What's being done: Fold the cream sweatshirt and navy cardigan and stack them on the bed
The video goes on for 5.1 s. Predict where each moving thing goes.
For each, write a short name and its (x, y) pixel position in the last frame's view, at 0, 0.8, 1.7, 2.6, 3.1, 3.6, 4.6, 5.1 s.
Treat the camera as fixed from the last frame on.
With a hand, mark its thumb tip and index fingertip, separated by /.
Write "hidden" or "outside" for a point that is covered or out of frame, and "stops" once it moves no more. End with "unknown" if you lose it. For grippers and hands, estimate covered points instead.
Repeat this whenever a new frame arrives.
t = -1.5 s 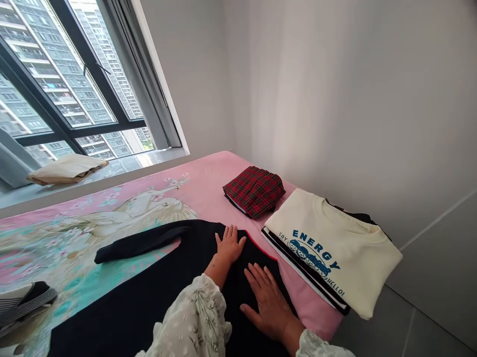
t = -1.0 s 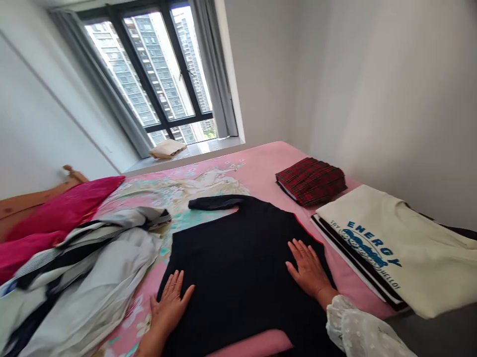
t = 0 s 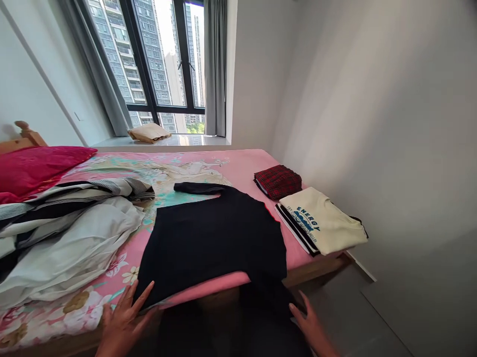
navy long-sleeved cardigan with red collar trim: (212, 236) (215, 239) (218, 248) (228, 238) (224, 245) (218, 246) (213, 233) (213, 234)
left hand: (150, 306)/(151, 285) (139, 308)/(151, 290) (151, 320)/(166, 292) (157, 272)/(163, 265) (155, 271)/(177, 262) (137, 312)/(135, 301) (203, 248)/(203, 236) (197, 233)/(198, 223)
right hand: (294, 303)/(297, 283) (301, 303)/(296, 282) (288, 347)/(281, 332) (188, 244)/(178, 252) (167, 276)/(164, 266) (190, 290)/(188, 272) (217, 245)/(215, 231) (232, 225)/(230, 214)

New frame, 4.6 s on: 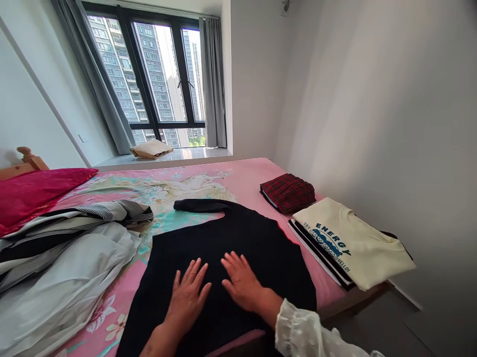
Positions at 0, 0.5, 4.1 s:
navy long-sleeved cardigan with red collar trim: (218, 263) (219, 262) (239, 301)
left hand: (206, 285)/(207, 267) (199, 263)/(200, 249) unknown
right hand: (223, 281)/(220, 261) (240, 250)/(236, 236) outside

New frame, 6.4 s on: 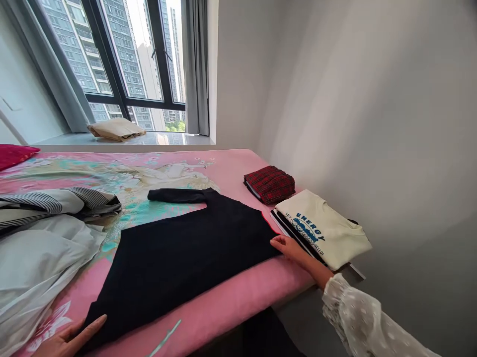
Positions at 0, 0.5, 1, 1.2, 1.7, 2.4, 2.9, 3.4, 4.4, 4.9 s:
navy long-sleeved cardigan with red collar trim: hidden (197, 252) (205, 252) (206, 253) (206, 253) (200, 252) (199, 246) (204, 243) (207, 241) (200, 240)

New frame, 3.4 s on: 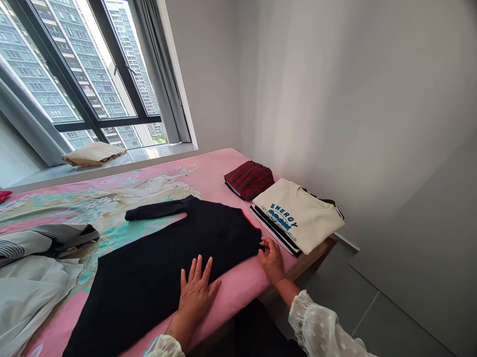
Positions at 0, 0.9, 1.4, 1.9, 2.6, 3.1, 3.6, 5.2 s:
navy long-sleeved cardigan with red collar trim: (175, 258) (178, 255) (172, 255) (192, 250) (193, 244) (193, 245) hidden (180, 265)
left hand: (216, 279)/(211, 259) (216, 279)/(208, 258) (199, 236)/(192, 236) (196, 209)/(198, 211) (192, 193)/(194, 193) (190, 185)/(193, 184) unknown
right hand: (262, 251)/(262, 239) (236, 271)/(231, 253) (263, 251)/(260, 238) (263, 256)/(259, 239) (260, 247)/(260, 236) (250, 252)/(245, 245) (204, 288)/(197, 267) (232, 277)/(233, 261)

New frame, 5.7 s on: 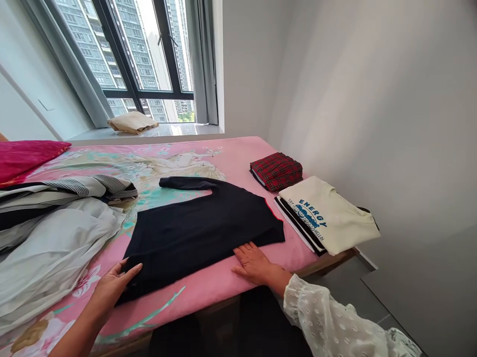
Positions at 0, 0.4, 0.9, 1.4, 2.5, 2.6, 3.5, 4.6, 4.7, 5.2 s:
right hand: (231, 268)/(231, 251) (244, 248)/(247, 236) (251, 247)/(246, 234) (215, 252)/(218, 234) (231, 231)/(231, 216) (231, 230)/(231, 216) (260, 241)/(269, 222) (207, 248)/(209, 230) (208, 247)/(211, 229) (201, 229)/(200, 217)

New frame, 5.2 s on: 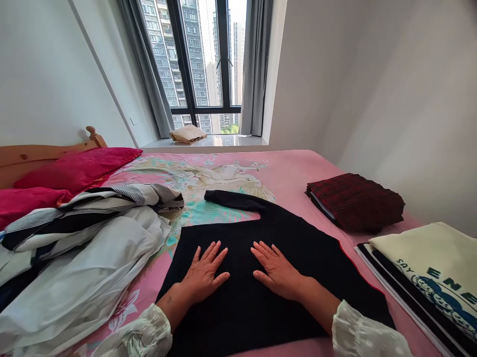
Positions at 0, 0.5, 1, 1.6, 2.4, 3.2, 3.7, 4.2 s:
navy long-sleeved cardigan with red collar trim: (244, 278) (244, 278) (232, 260) (234, 257) (251, 274) (254, 301) (258, 296) (254, 291)
left hand: (227, 273)/(227, 249) (207, 246)/(202, 231) (206, 248)/(201, 232) (206, 246)/(201, 231) (180, 233)/(186, 233) (172, 274)/(182, 275) (206, 272)/(208, 250) (300, 354)/(276, 287)
right hand: (255, 272)/(252, 249) (260, 209)/(259, 211) (230, 197)/(229, 191) (244, 189)/(243, 186) (341, 202)/(333, 200) (382, 327)/(364, 299) (387, 348)/(369, 315) outside/(325, 340)

